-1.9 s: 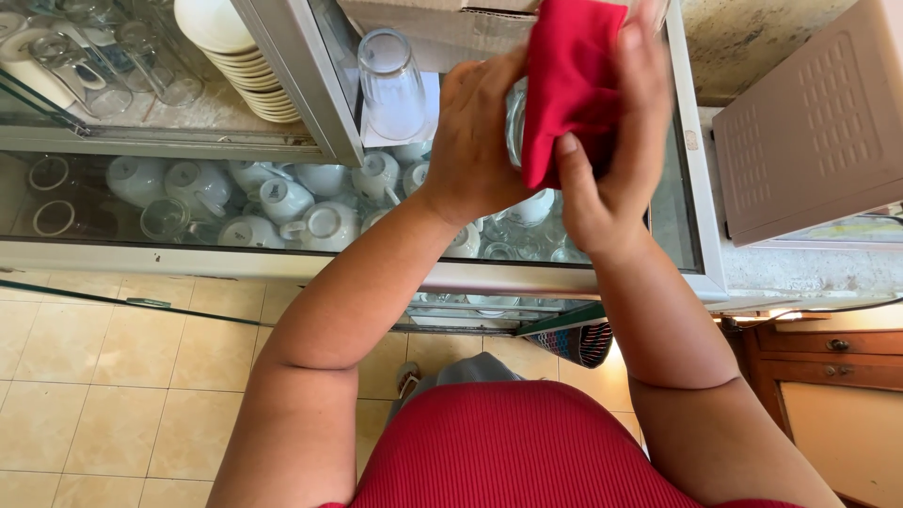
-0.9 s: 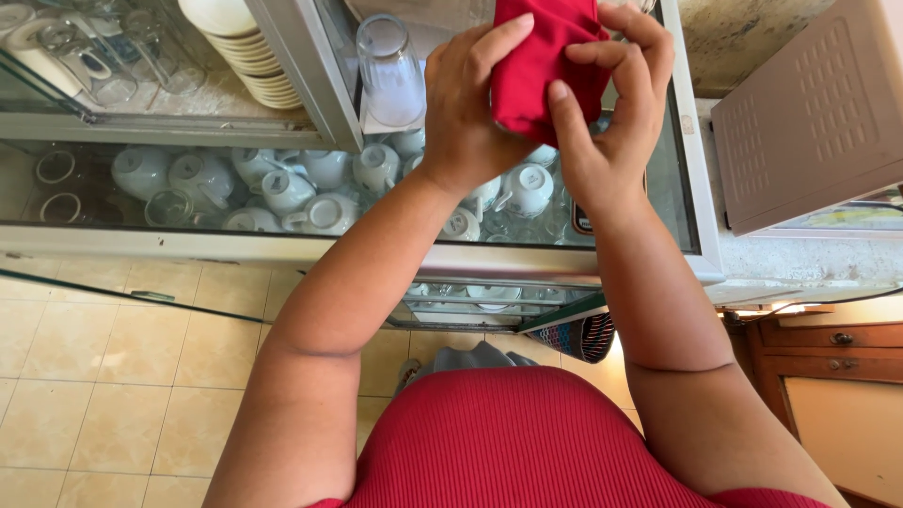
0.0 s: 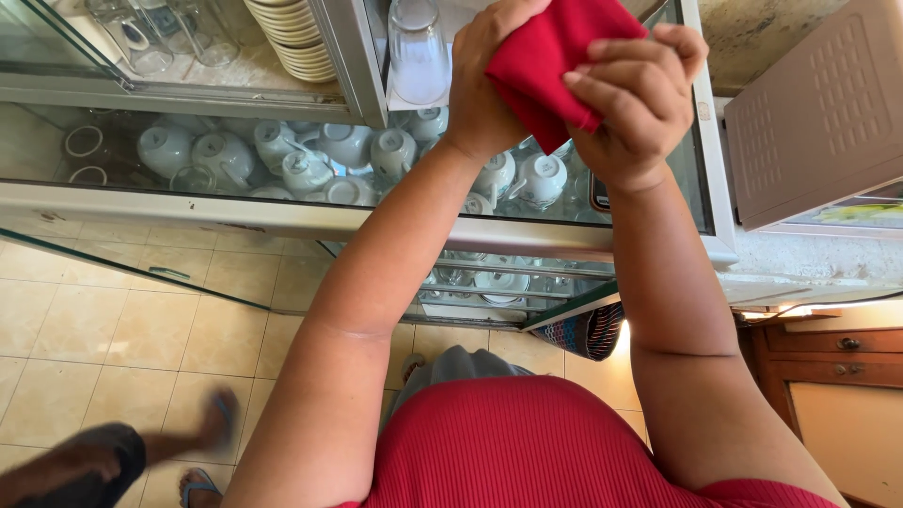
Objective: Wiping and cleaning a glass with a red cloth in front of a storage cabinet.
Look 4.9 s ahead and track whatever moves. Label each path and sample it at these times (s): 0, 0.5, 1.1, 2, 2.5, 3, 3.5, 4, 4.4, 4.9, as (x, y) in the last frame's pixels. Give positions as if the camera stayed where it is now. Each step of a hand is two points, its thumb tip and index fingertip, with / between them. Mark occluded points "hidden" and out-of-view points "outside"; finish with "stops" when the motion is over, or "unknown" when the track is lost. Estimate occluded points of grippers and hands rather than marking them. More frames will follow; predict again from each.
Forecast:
clear drinking glass: hidden hidden (525, 26) (539, 60) (536, 45) (608, 45) (623, 27) (584, 32) (612, 24) (591, 25)
red cloth: (559, 63) (527, 76) (560, 71) (624, 54) (605, 82) (663, 75) (664, 67) (610, 75) (643, 67) (636, 70)
left hand: (571, 67)/outside (566, 85)/outside (575, 67)/outside (465, 20)/(554, 14) (482, 78)/outside (608, 116)/outside (587, 65)/outside (576, 63)/outside (592, 68)/outside (587, 65)/outside
right hand: (566, 88)/(572, 82) (494, 155)/(528, 39) (570, 122)/(549, 50) (621, 112)/(615, 6) (640, 70)/(602, 49) (711, 42)/(655, 13) (650, 90)/(663, 29) (610, 101)/(610, 48) (629, 91)/(643, 17) (606, 97)/(618, 44)

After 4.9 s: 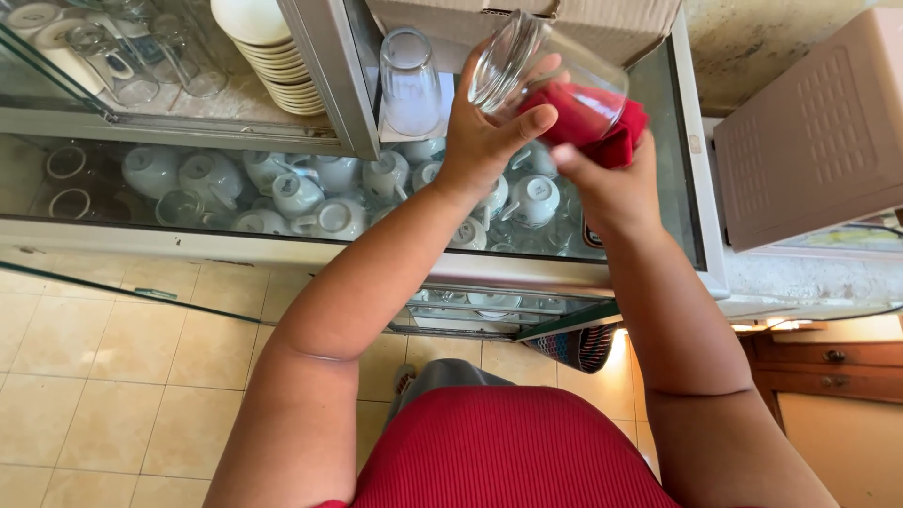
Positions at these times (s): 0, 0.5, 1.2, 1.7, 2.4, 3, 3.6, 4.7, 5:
clear drinking glass: (547, 79) (561, 110) (566, 120) (557, 77) (549, 117) (508, 74) (498, 97) (508, 97) (516, 111)
red cloth: (593, 121) (580, 136) (570, 144) (593, 133) (549, 149) (582, 135) (525, 53) (545, 101) (553, 94)
left hand: (542, 119)/(516, 33) (552, 168)/(540, 35) (539, 165)/(555, 34) (535, 120)/(514, 38) (519, 139)/(551, 53) (451, 67)/(489, 16) (457, 57)/(512, 30) (483, 69)/(540, 60) (482, 75)/(549, 70)
right hand: (564, 148)/(576, 95) (621, 139)/(575, 87) (608, 167)/(564, 95) (569, 144)/(583, 109) (524, 211)/(538, 115) (613, 137)/(622, 124) (521, 124)/(520, 32) (553, 57)/(573, 14) (566, 52)/(591, 44)

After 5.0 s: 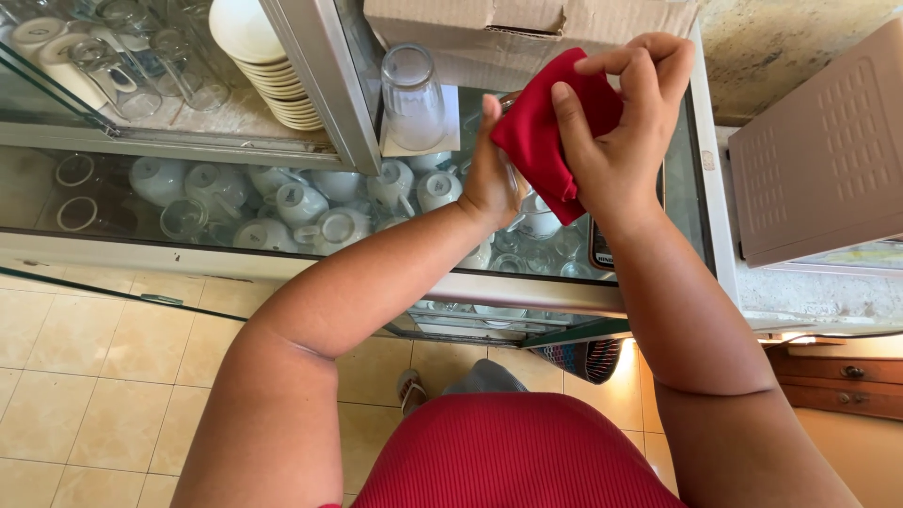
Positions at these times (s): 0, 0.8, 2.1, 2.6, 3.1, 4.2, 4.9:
clear drinking glass: (514, 138) (514, 122) hidden hidden (537, 173) (578, 131) hidden
red cloth: (547, 130) (550, 138) (523, 145) (520, 144) (540, 122) (498, 175) (537, 146)
left hand: (477, 103)/(549, 95) (472, 87)/(529, 83) (573, 182)/(563, 114) (549, 158)/(552, 80) (573, 181)/(556, 114) (581, 182)/(574, 119) (592, 197)/(581, 112)
right hand: (563, 87)/(588, 81) (545, 204)/(561, 119) (490, 204)/(511, 98) (511, 196)/(524, 86) (530, 172)/(558, 56) (482, 231)/(486, 143) (545, 157)/(532, 91)

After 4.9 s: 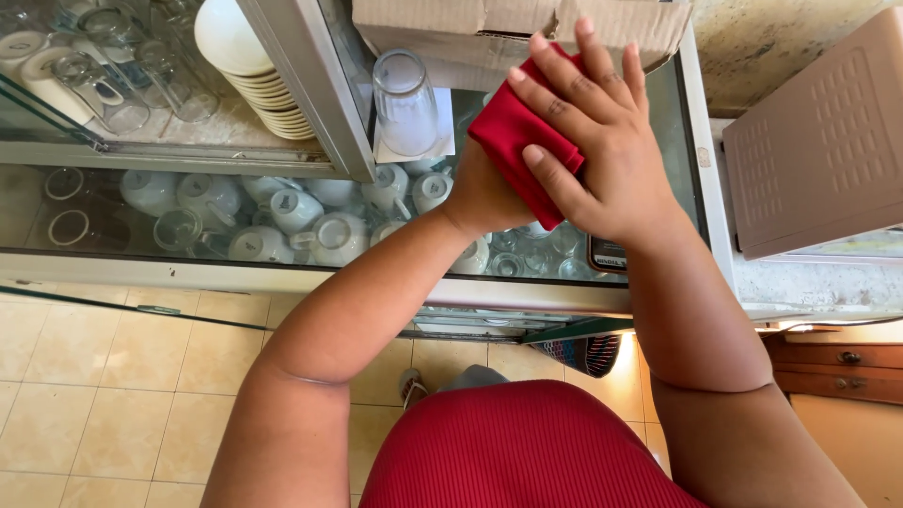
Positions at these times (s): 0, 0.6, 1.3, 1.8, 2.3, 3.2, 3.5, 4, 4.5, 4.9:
clear drinking glass: hidden hidden hidden (509, 194) (530, 151) (501, 164) (541, 155) (514, 162) (527, 165) (524, 164)
red cloth: (525, 135) (543, 169) (532, 187) (517, 180) (468, 213) (542, 144) (578, 140) (571, 171) (610, 140) (539, 134)
left hand: (583, 186)/(568, 99) (571, 223)/(583, 134) (571, 236)/(572, 147) (540, 216)/(510, 147) (518, 189)/(495, 131) (538, 201)/(489, 122) (556, 189)/(558, 137) (522, 214)/(512, 84) (531, 227)/(535, 108) (543, 210)/(536, 114)
right hand: (533, 147)/(517, 78) (555, 160)/(524, 109) (530, 198)/(514, 130) (491, 196)/(517, 125) (443, 261)/(443, 165) (528, 101)/(494, 108) (567, 81)/(535, 79) (524, 195)/(558, 158) (567, 140)/(581, 93) (506, 167)/(518, 84)

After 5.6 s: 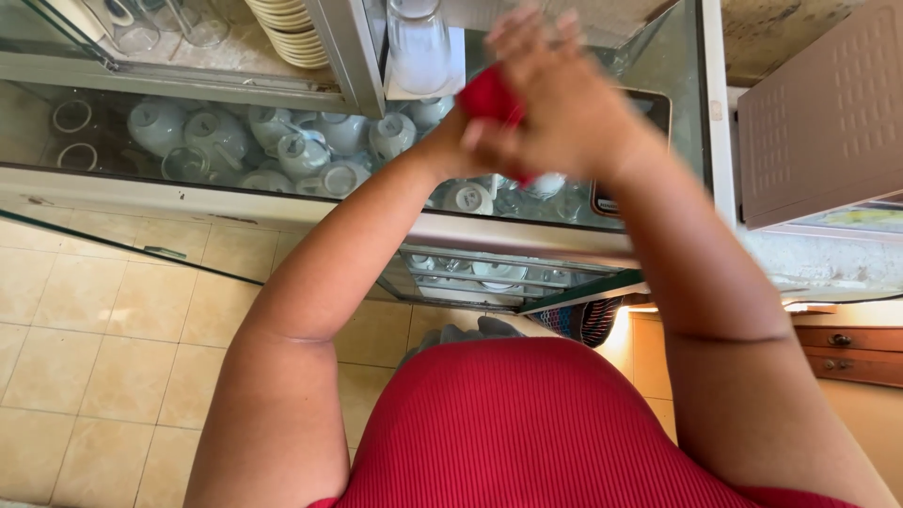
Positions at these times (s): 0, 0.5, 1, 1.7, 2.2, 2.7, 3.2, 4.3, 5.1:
clear drinking glass: (517, 108) (518, 105) (514, 107) (531, 115) (534, 116) (535, 123) (532, 109) (529, 128) (548, 115)
red cloth: (494, 107) (512, 127) (514, 124) (539, 115) (542, 136) (561, 117) (524, 132) (528, 150) (533, 127)
left hand: (531, 159)/(541, 84) (527, 175)/(531, 77) (533, 166)/(536, 75) (533, 177)/(546, 80) (525, 180)/(538, 62) (547, 188)/(546, 62) (530, 179)/(551, 58) (529, 197)/(551, 63) (537, 198)/(538, 77)
right hand: (463, 154)/(488, 43) (507, 163)/(534, 83) (517, 170)/(546, 156) (530, 153)/(558, 133) (558, 168)/(553, 164) (536, 153)/(567, 144) (544, 166)/(551, 167) (543, 184)/(549, 170) (503, 168)/(559, 164)

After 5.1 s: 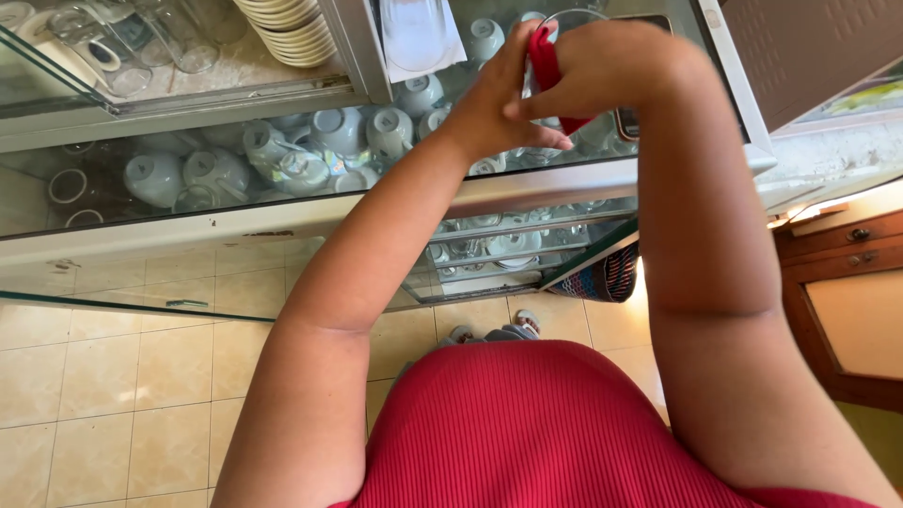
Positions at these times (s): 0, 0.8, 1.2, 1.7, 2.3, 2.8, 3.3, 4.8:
clear drinking glass: (562, 59) (550, 80) (556, 66) (548, 61) (537, 34) outside outside outside
red cloth: (550, 73) (572, 82) (554, 39) (555, 79) outside outside outside outside
left hand: (564, 149)/(546, 21) (568, 146)/(565, 28) (589, 110)/(542, 4) (565, 140)/outside (554, 66)/outside outside outside outside
right hand: (529, 123)/(582, 107) (571, 138)/(567, 89) (547, 101)/(582, 50) (596, 106)/(582, 98) (585, 55)/outside outside outside outside

